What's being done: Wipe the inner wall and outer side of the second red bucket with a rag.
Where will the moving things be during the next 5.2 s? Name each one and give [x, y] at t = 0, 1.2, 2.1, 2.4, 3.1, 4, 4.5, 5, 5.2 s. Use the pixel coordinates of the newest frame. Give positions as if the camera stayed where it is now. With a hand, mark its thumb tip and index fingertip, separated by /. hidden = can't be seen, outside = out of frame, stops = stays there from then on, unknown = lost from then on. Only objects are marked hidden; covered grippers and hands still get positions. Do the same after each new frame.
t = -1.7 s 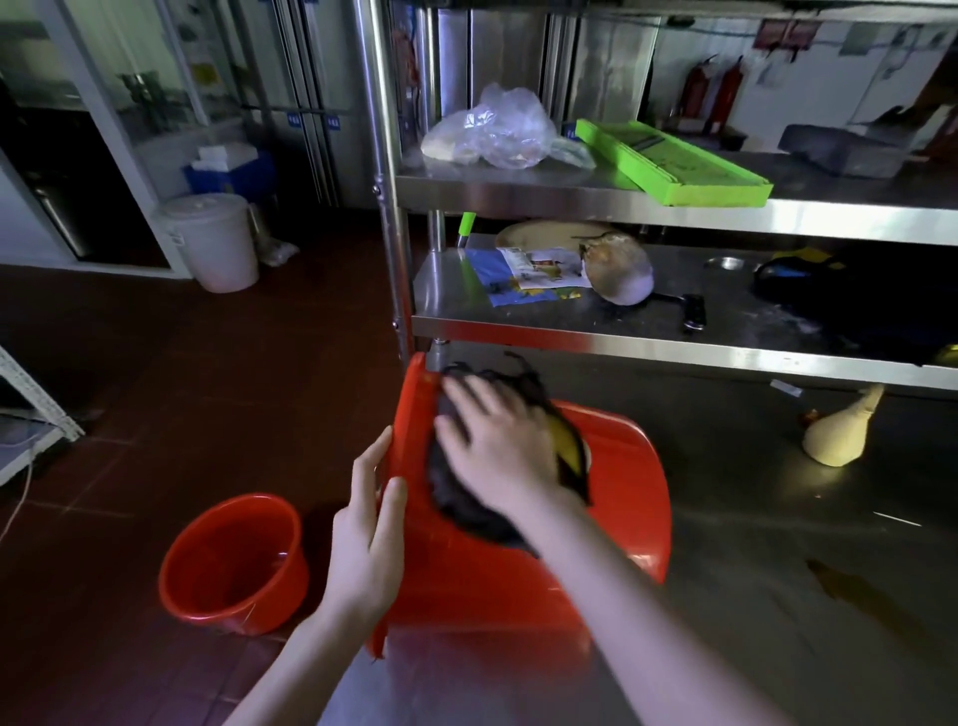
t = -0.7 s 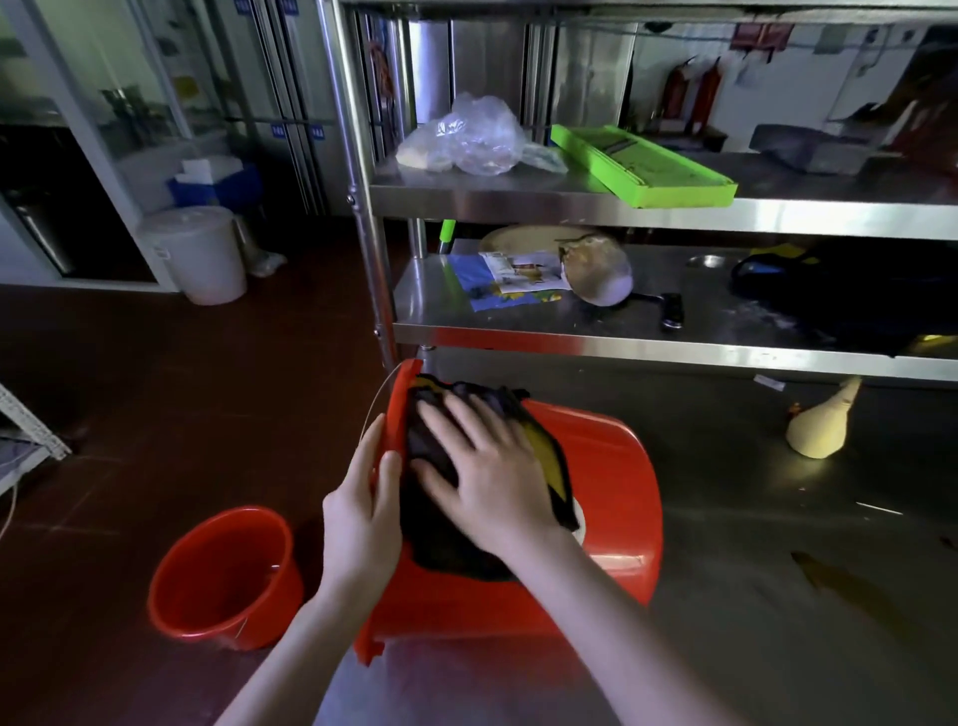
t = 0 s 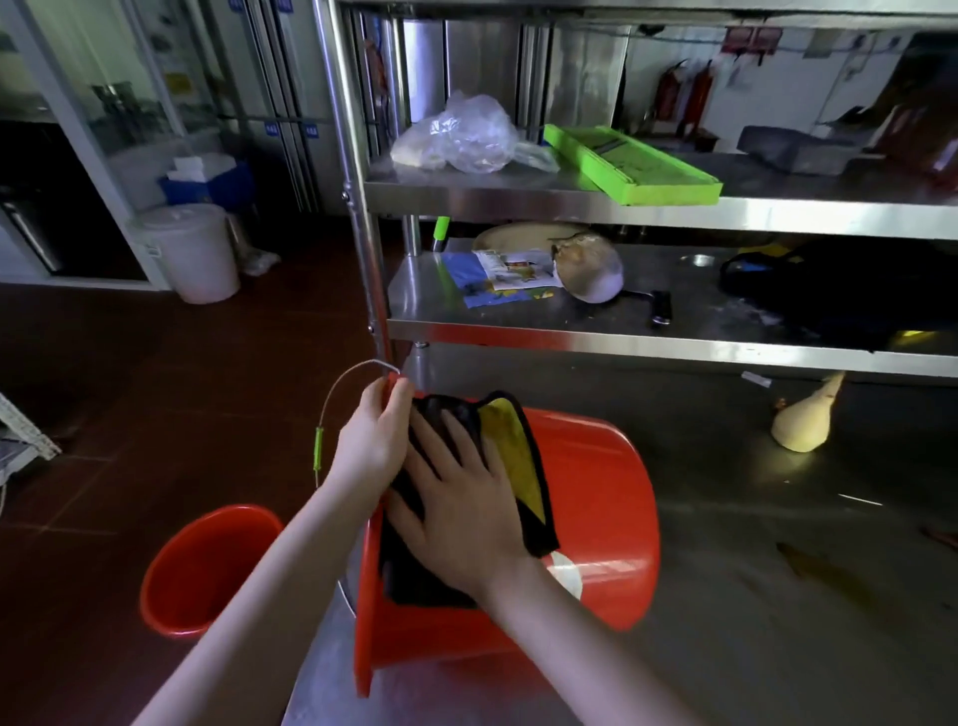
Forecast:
red plastic bucket: [501, 536] [509, 497] [497, 508] [500, 499] [505, 484] [515, 524] [482, 511] [485, 512] [476, 514]
black and yellow rag: [467, 497] [610, 465] [487, 425] [506, 484] [602, 488] [459, 492] [500, 436] [571, 455] [495, 432]
left hand: [405, 381]/[396, 372] [393, 472]/[388, 429] [392, 392]/[386, 419] [390, 377]/[387, 405] [393, 407]/[380, 421] [385, 391]/[390, 397] [351, 468]/[357, 441] [347, 488]/[352, 452] [339, 478]/[349, 451]
right hand: [394, 485]/[401, 426] [579, 404]/[579, 385] [446, 387]/[440, 362] [451, 482]/[446, 423] [576, 489]/[573, 434] [410, 482]/[413, 421] [464, 383]/[458, 380] [542, 402]/[531, 394] [457, 396]/[440, 378]

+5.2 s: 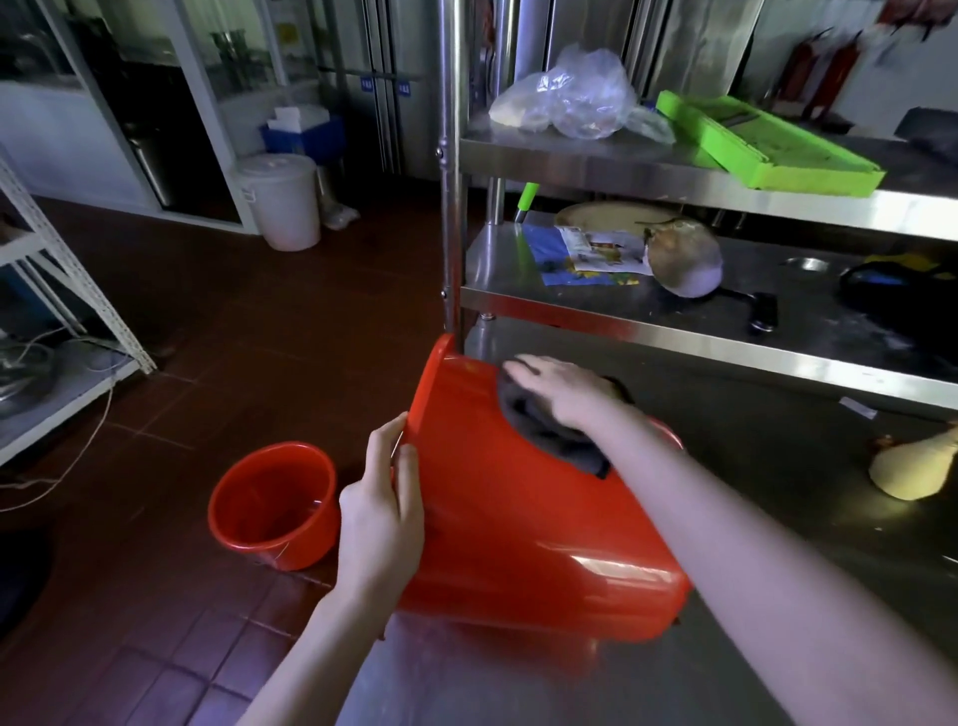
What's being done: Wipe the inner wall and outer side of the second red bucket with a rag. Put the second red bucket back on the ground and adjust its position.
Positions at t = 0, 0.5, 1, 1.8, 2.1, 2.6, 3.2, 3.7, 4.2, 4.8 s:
red plastic bucket: [531, 501] [563, 483] [540, 454] [470, 409] [454, 421] [465, 429] [237, 479] [72, 526] [175, 619] [260, 656]
black and yellow rag: [557, 419] [531, 492] [595, 457] [578, 583] [578, 583] [578, 583] [578, 583] [578, 583] hidden hidden
left hand: [404, 441]/[416, 415] [453, 369]/[463, 356] [444, 373]/[449, 352] [406, 305]/[402, 278] [473, 369]/[466, 324] [367, 423]/[356, 373] [56, 545]/[72, 493] outside [42, 687]/[41, 658] [175, 715]/[167, 695]
right hand: [526, 376]/[510, 354] [472, 500]/[478, 431] [556, 432]/[568, 382] [589, 567]/[586, 510] [520, 335]/[545, 303] [570, 400]/[621, 353] [395, 450]/[416, 375] [211, 497]/[244, 441] [264, 603]/[283, 571] [326, 639]/[335, 614]

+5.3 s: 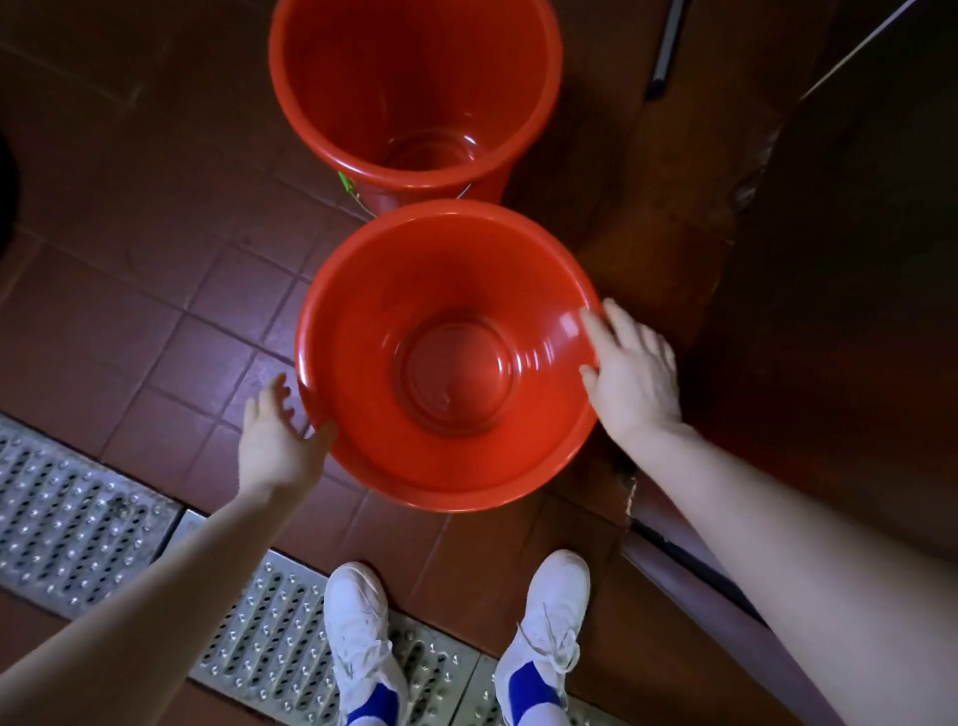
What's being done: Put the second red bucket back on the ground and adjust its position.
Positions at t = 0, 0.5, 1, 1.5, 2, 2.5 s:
red plastic bucket: [452, 355] [491, 368] [568, 391] [582, 370] [584, 265] [584, 265]
red plastic bucket: [416, 78] [416, 78] [416, 78] [416, 78] [414, 69] [497, 77]
left hand: [332, 426]/[287, 381] [386, 436]/[367, 406] [479, 444]/[446, 405] [387, 240]/[356, 212] [340, 122]/[321, 117] [417, 117]/[401, 101]
right hand: [586, 367]/[585, 309] [622, 448]/[606, 413] [692, 467]/[679, 447] [588, 211]/[581, 168] [487, 141]/[491, 115] [577, 169]/[576, 140]

